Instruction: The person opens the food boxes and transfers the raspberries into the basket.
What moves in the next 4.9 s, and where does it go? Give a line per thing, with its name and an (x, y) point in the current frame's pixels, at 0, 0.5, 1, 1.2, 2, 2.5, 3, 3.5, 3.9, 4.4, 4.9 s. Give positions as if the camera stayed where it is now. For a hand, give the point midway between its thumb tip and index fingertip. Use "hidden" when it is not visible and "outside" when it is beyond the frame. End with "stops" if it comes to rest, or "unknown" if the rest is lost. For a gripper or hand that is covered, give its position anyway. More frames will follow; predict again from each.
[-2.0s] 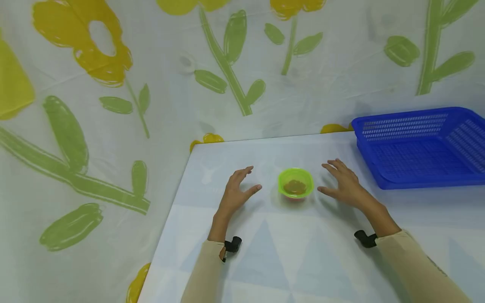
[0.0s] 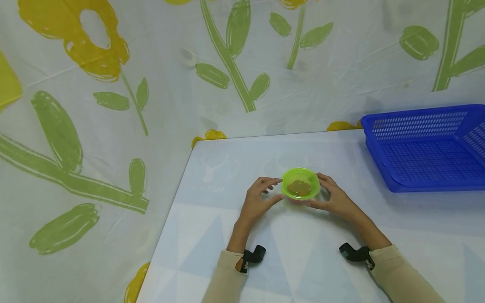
round green plastic lid: (300, 183) (300, 183) (300, 184) (300, 183) (301, 183) (300, 179) (296, 175) (289, 169) (277, 163) (270, 165) (267, 171)
left hand: (282, 190) (284, 192) (284, 193) (284, 193) (284, 192) (283, 190) (279, 186) (275, 182) (268, 179) (261, 178) (259, 180)

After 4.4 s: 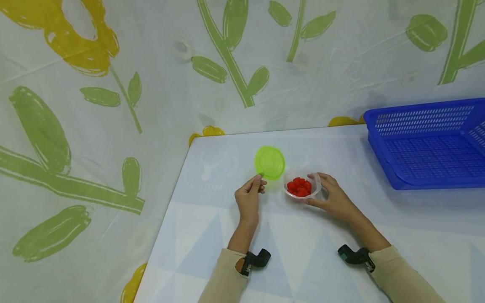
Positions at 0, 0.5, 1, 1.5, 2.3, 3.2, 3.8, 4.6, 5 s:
round green plastic lid: (269, 162) (266, 169) (266, 173) (265, 174) stops
left hand: (260, 177) (258, 178) (257, 179) (256, 181) (261, 179) (278, 180) (281, 180) stops

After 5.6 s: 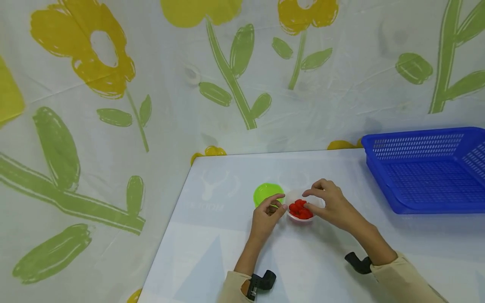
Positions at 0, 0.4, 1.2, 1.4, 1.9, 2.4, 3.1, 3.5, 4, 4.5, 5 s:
red raspberry: hidden hidden hidden (295, 203) (302, 198) (320, 192) (339, 181) (349, 176) (363, 170) (370, 166) (382, 162)
right hand: (304, 204) (298, 208) (293, 212) (294, 209) (302, 202) (318, 197) (339, 187) (350, 184) (358, 176) (373, 174) (385, 170)

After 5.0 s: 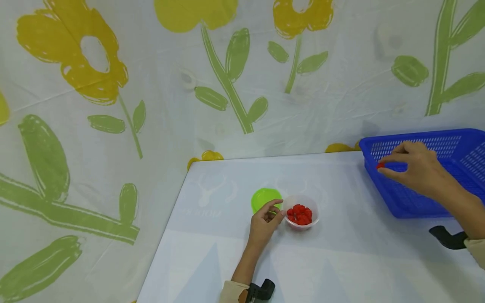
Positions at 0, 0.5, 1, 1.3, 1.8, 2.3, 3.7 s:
red raspberry: (380, 165) (387, 161) (392, 158) (393, 157) (396, 149) (395, 145) (387, 160)
right hand: (383, 174) (390, 169) (393, 164) (394, 163) (396, 155) (397, 150) (386, 162)

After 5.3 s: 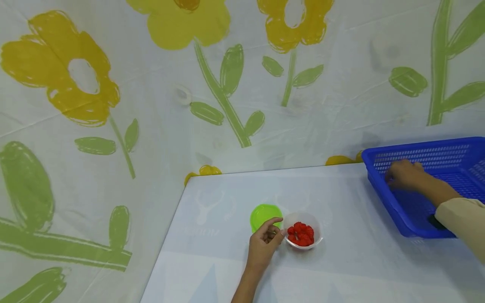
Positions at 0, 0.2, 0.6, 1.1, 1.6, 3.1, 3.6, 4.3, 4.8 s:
red raspberry: hidden hidden hidden hidden hidden (308, 230) (309, 227) (326, 207) (346, 195)
right hand: (387, 184) (386, 179) (386, 168) (363, 176) (325, 205) (308, 238) (310, 233) (328, 211) (350, 201)

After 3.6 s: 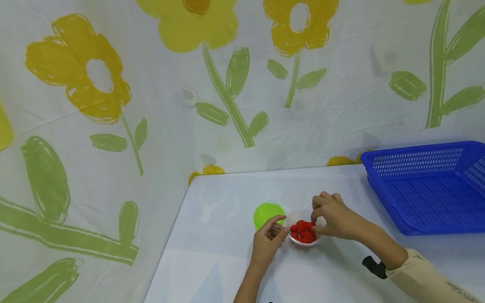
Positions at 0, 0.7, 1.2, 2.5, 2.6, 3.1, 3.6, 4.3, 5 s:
red raspberry: (312, 225) (329, 205) (348, 194) (396, 174) (396, 172) (396, 167) (398, 166) (408, 163) (406, 161)
right hand: (312, 231) (331, 208) (352, 199) (400, 179) (400, 178) (400, 170) (403, 170) (413, 166) (411, 161)

